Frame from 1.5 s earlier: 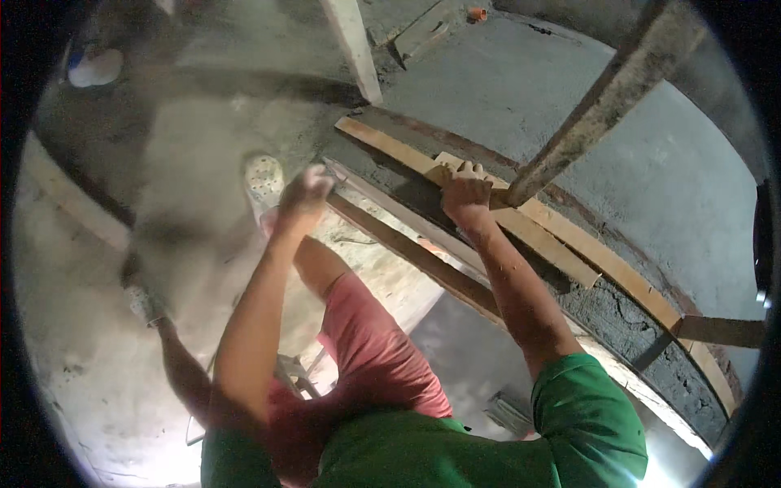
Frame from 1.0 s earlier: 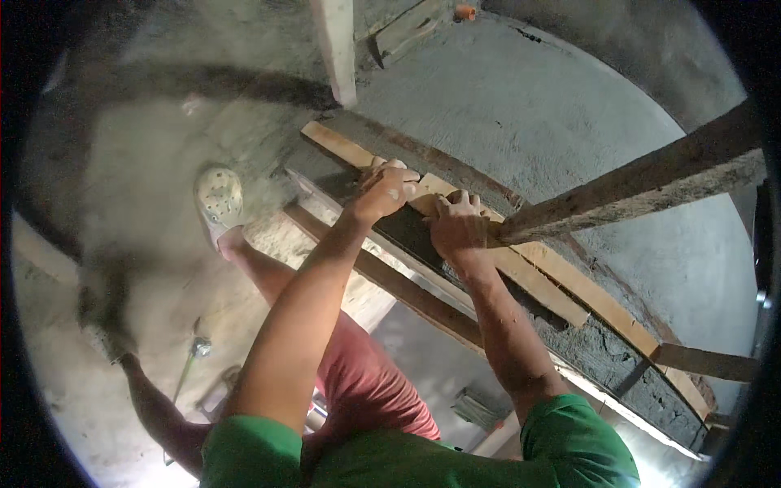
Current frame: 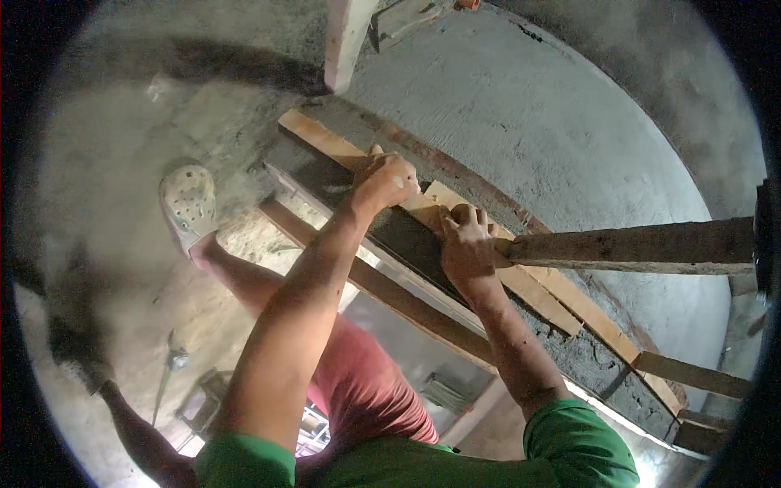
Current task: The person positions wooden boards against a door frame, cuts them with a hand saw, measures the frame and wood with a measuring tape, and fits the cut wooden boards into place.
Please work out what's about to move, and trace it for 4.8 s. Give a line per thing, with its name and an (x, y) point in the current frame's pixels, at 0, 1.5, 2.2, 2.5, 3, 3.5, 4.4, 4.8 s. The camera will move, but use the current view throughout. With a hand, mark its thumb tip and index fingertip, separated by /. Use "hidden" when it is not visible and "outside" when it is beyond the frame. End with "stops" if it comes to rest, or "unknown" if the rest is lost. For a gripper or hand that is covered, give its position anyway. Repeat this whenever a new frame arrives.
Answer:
light wooden board: (433, 215) (354, 424) outside outside (276, 474) (286, 452) (246, 475) (241, 452)
left hand: (412, 187)/(407, 183) (252, 429)/(227, 407) outside unknown
right hand: (445, 227)/(443, 214) (340, 461)/(325, 436) outside outside outside outside outside (234, 485)/(229, 479)

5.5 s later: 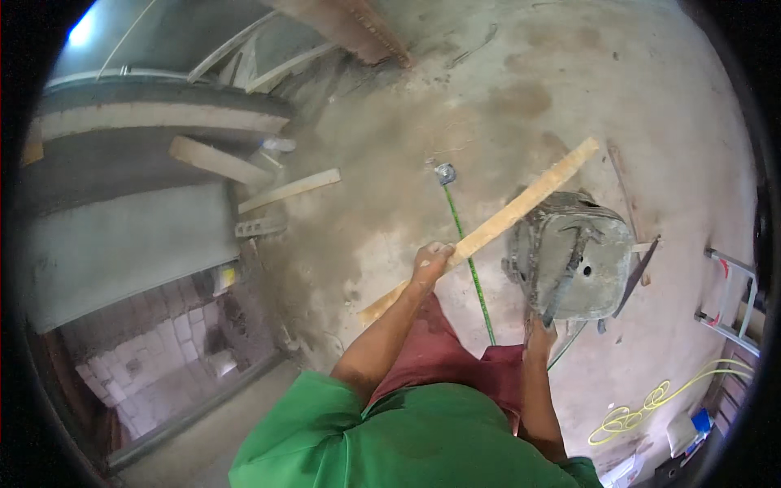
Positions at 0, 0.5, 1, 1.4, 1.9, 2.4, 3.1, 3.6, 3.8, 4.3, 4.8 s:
light wooden board: (478, 238) (602, 221) (614, 212) (599, 190) (612, 215) (635, 254) (631, 251) stops
hand saw with blue handle: (637, 278) (637, 278) (637, 278) (626, 276) (629, 294) (674, 364) (653, 295) (660, 277) (663, 278) (659, 291) (661, 283)
claw hammer: (569, 271) (641, 298) (625, 234) stops
left hand: (451, 245)/(450, 253) (581, 219)/(571, 223) (594, 215)/(585, 215) (587, 215)/(577, 218) (590, 215)/(581, 216) (632, 250)/(626, 247) (631, 248)/(625, 244) (630, 247)/(625, 239) (632, 243)/(632, 223) (622, 238)/(621, 215) (621, 238)/(621, 214)
right hand: (536, 313)/(536, 313) (608, 325)/(607, 330) (605, 260)/(609, 263) (593, 326)/(597, 321) (595, 338)/(601, 336) (635, 405)/(633, 405) (620, 357)/(629, 346) (626, 326)/(637, 315) (630, 324)/(640, 313) (628, 360)/(636, 348) (635, 347)/(642, 336)

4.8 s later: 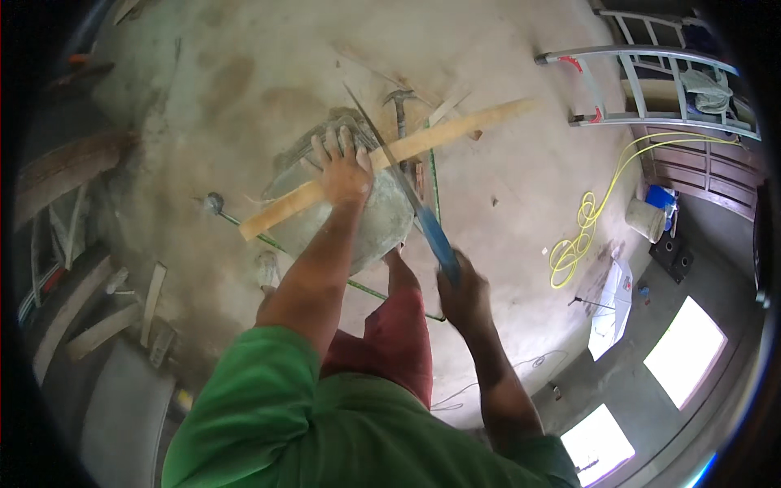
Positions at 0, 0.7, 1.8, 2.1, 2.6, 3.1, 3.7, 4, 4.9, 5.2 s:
light wooden board: (378, 159) (382, 160) (308, 197) (288, 193) (206, 345) (128, 402) (77, 382) (66, 361) (52, 349) (51, 347)
hand saw with blue handle: (406, 189) (431, 229) (503, 162) (511, 152) (439, 224) stops
left hand: (361, 151)/(343, 128) (363, 152)/(345, 129) (391, 171)/(379, 141) (370, 170)/(368, 144) (146, 337)/(138, 318) (125, 410)/(119, 394) (71, 384)/(72, 375) (59, 363)/(61, 351) (46, 328)/(46, 315) (46, 319)/(48, 312)
right hand: (444, 269)/(451, 247) (469, 316)/(477, 290) (505, 206)/(515, 197) (515, 197)/(528, 184) (367, 324)/(369, 292) (168, 419)/(155, 402) (94, 387)/(96, 378) (64, 358)/(72, 359) (62, 383)/(69, 381) (59, 385)/(64, 382)

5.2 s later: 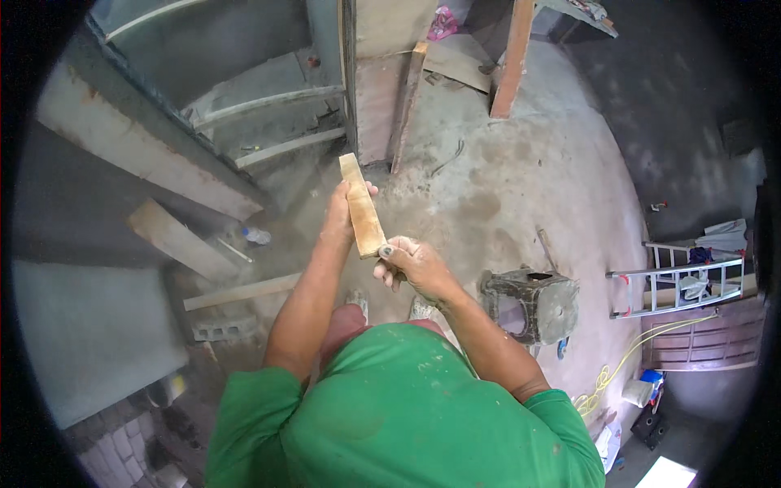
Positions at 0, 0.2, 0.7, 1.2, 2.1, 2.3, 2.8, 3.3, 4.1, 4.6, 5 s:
light wooden board: (362, 207) (366, 209) (355, 222) (323, 249) (336, 148) (341, 139) (350, 125) (357, 124) (349, 124) (334, 193) (333, 186)
left hand: (345, 181)/(368, 185) (351, 182)/(371, 186) (350, 218)/(347, 212) (332, 242)/(337, 231) (344, 273)/(333, 277) (358, 248)/(348, 251) (353, 234)/(346, 234) (355, 229)/(350, 232) (348, 226)/(346, 229) (336, 191)/(342, 196) (338, 200)/(330, 195)
right hand: (385, 249)/(377, 257) (389, 253)/(384, 259) (419, 240)/(421, 228) (361, 234)/(346, 216) (339, 144)/(338, 135) (340, 136)/(342, 126) (354, 118)/(352, 111) (362, 116)/(359, 108) (354, 118)/(352, 112) (345, 191)/(348, 181) (314, 159)/(316, 157)

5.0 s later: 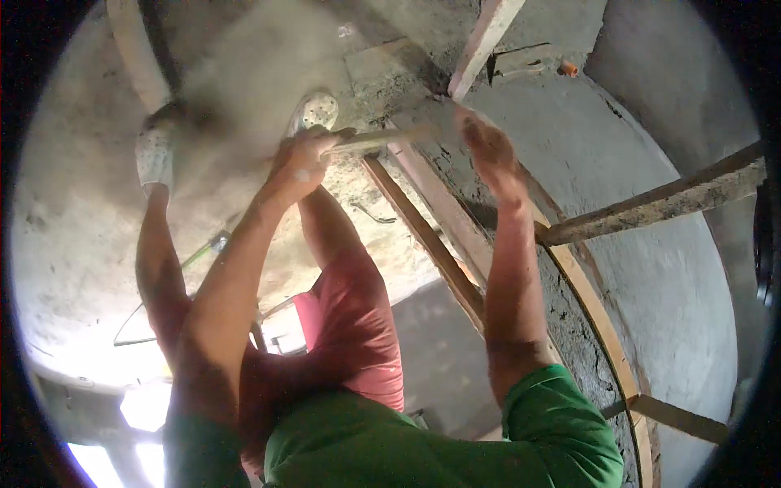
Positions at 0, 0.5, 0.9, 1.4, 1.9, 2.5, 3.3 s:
light wooden board: (366, 142) (442, 101) (479, 134) (470, 136) (463, 130) (408, 125) (271, 200)
left hand: (328, 154)/(344, 130) (299, 154)/(291, 104) (267, 225)/(257, 183) (273, 206)/(266, 170) (271, 196)/(264, 163) (284, 172)/(264, 148) (181, 137)/(193, 143)
right hand: (454, 129)/(453, 118) (473, 144)/(474, 130) (502, 158)/(507, 153) (500, 166)/(505, 159) (484, 161)/(494, 147) (454, 172)/(456, 171) (363, 243)/(369, 251)

